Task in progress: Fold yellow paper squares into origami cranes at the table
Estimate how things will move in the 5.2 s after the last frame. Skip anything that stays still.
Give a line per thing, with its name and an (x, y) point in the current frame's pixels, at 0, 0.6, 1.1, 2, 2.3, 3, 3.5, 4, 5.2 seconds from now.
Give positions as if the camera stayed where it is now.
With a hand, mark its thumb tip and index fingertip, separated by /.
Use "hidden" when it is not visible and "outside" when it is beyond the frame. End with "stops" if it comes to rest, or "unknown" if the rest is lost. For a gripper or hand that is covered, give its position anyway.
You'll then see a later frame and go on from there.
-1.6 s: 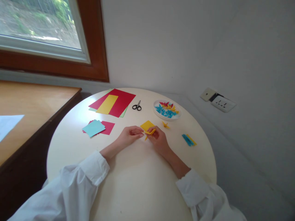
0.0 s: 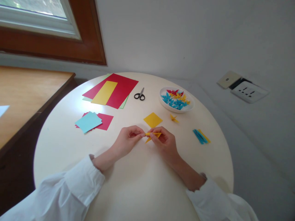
left hand: (146, 134)/(145, 137) (147, 135)/(145, 132) (145, 133)/(145, 131) (148, 135)/(147, 136) (148, 135)/(147, 135) (143, 135)/(145, 135) (144, 136)/(146, 134) (146, 136)/(143, 146) (147, 137)/(145, 143)

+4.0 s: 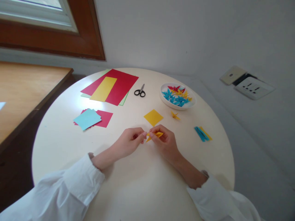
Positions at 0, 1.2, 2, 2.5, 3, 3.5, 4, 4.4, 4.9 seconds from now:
yellow origami crane: (153, 135) (155, 134) (154, 135) (155, 135) (154, 135) (154, 135) (154, 137) (149, 133) (148, 130)
left hand: (147, 133)/(143, 143) (147, 134)/(146, 141) (145, 135)/(144, 140) (144, 133)/(143, 139) (148, 134)/(145, 140) (147, 135)/(142, 140) (150, 136)/(146, 142) (146, 133)/(142, 138) (147, 131)/(146, 136)

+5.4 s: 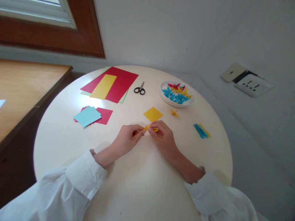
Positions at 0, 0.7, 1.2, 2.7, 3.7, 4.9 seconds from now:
yellow origami crane: (148, 128) (148, 128) (147, 129) (146, 127) (142, 128) (141, 131)
left hand: (145, 131)/(146, 135) (144, 132)/(144, 137) (142, 133)/(144, 138) (143, 130)/(140, 136) (144, 130)/(144, 128) (140, 132)/(141, 131)

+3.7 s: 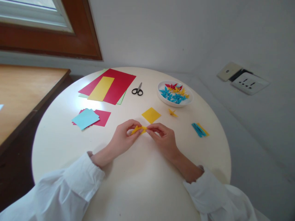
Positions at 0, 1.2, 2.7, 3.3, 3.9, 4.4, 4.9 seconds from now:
left hand: (142, 130)/(142, 128) (138, 132)/(139, 132) (140, 133)/(137, 130) (140, 132)/(137, 129) (139, 131)/(135, 128) stops
right hand: (147, 130)/(146, 129) (144, 133)/(146, 134) (145, 134)/(148, 136) (144, 134)/(147, 136) (145, 132)/(148, 129) stops

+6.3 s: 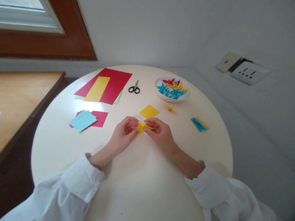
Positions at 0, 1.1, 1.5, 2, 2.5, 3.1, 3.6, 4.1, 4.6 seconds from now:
left hand: (142, 129)/(139, 124) (138, 132)/(144, 128) (138, 129)/(140, 128) (136, 128)/(140, 127) (137, 129)/(139, 128) (137, 129)/(139, 129) (136, 125)/(137, 124) stops
right hand: (143, 128)/(144, 122) (143, 130)/(144, 123) (143, 128)/(145, 121) (143, 129)/(141, 125) (143, 129)/(142, 128) (143, 129)/(142, 130) (147, 125)/(146, 125) (149, 123)/(149, 122) (149, 123)/(149, 122)

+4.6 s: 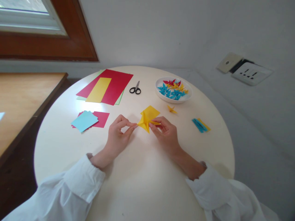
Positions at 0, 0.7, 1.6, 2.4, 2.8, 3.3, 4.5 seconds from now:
yellow origami crane: (145, 123) (143, 127) (147, 126) (148, 130) (149, 131) stops
left hand: (136, 125)/(136, 126) (137, 125)/(136, 114) (140, 127)/(141, 126) (140, 131)/(142, 131) (142, 129)/(144, 131) (144, 130)/(142, 132) (143, 130)/(144, 128)
right hand: (150, 124)/(150, 122) (149, 127)/(145, 128) (152, 128)/(148, 128) (145, 132)/(147, 131) (146, 130)/(150, 131) (147, 130)/(149, 131) (149, 129)/(150, 129)

